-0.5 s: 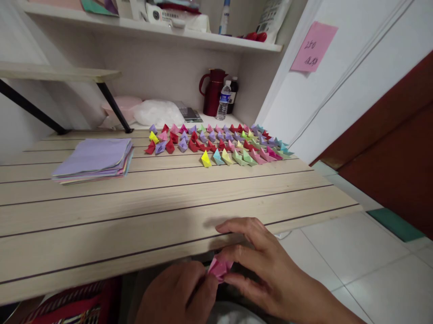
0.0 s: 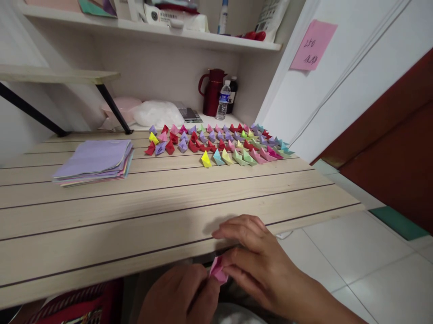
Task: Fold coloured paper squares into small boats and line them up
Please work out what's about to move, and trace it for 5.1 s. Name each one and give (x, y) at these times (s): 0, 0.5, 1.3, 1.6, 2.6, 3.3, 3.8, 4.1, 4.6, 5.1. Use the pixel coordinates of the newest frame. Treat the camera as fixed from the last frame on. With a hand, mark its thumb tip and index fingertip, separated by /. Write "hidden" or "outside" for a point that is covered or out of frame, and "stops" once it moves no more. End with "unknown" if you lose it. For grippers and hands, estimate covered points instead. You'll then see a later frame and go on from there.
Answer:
pink paper boat: (218, 270) (204, 239) (204, 220) (204, 220) (204, 213) (205, 213) (203, 207) (201, 207) (202, 189) (197, 155)
right hand: (228, 267)/(224, 273) (211, 242)/(205, 246) (228, 215)/(221, 208) (229, 232)/(223, 210) (218, 216)/(213, 216) (219, 216)/(211, 222) (217, 203)/(210, 199) (206, 203)/(203, 203) (208, 191)/(207, 193) (191, 149)/(197, 153)

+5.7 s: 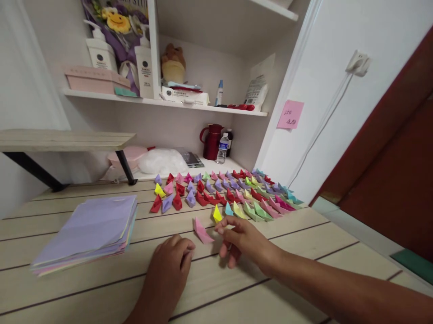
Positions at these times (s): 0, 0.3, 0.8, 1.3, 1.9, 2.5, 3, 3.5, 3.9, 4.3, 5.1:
pink paper boat: (202, 231) (202, 231) (201, 230) (207, 228) (205, 217) stops
left hand: (186, 253)/(195, 254) (202, 262)/(205, 254) (197, 241)/(193, 219) (202, 243)/(201, 218) (201, 229)/(201, 213) (201, 230)/(202, 213) (201, 230)/(201, 214) (197, 215)/(191, 211) (194, 210)/(189, 221) (191, 215)/(190, 226) (193, 218)/(196, 230)
right hand: (218, 232)/(218, 235) (227, 254)/(229, 259) (216, 288)/(231, 282) (216, 287)/(229, 278) (216, 282)/(231, 277) (215, 282)/(230, 278) unknown

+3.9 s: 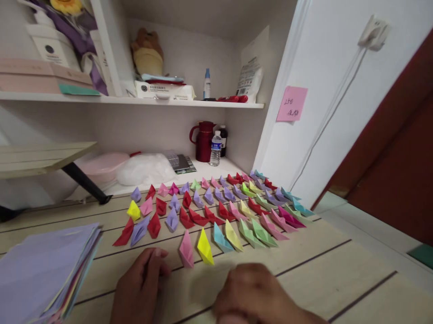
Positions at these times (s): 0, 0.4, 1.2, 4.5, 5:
lavender paper sheet: (42, 270) (42, 270) (42, 270) (42, 270) (12, 288)
left hand: (163, 250)/(162, 259) (163, 254)/(165, 266) (166, 257)/(172, 271) (22, 318)/(48, 286) (19, 319)/(32, 308)
right hand: (225, 315)/(223, 316) (224, 215)/(219, 218) (198, 212)/(187, 215) unknown

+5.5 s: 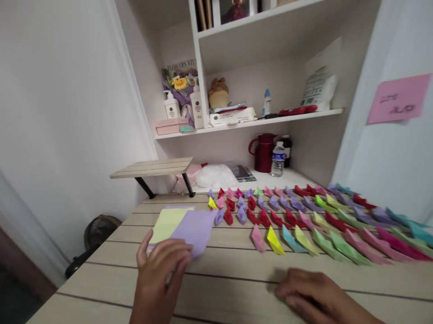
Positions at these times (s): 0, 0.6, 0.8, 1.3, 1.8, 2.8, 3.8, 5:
lavender paper sheet: (193, 232) outside outside outside outside outside outside outside
left hand: (186, 259)/(191, 257) outside outside outside outside outside outside outside

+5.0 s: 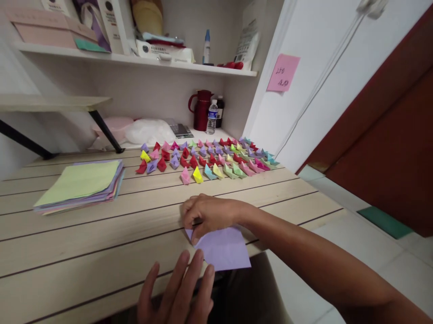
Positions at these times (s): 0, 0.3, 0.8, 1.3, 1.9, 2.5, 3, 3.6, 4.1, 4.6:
lavender paper sheet: (220, 248) (211, 251) (210, 249) (203, 246) (201, 244) (202, 243) (211, 272) (184, 240) (190, 241) (191, 241)
left hand: (206, 285)/(211, 267) (198, 281)/(208, 258) (200, 282)/(201, 256) (207, 284)/(206, 258) (200, 281)/(212, 255) unknown
right hand: (191, 245)/(197, 238) (194, 237)/(180, 219) (231, 262)/(218, 245) (210, 238)/(219, 236) (215, 228)/(212, 212) (222, 285)/(212, 248) (226, 282)/(229, 283) (221, 208)/(199, 223) (201, 219)/(186, 207) (195, 224)/(188, 206)

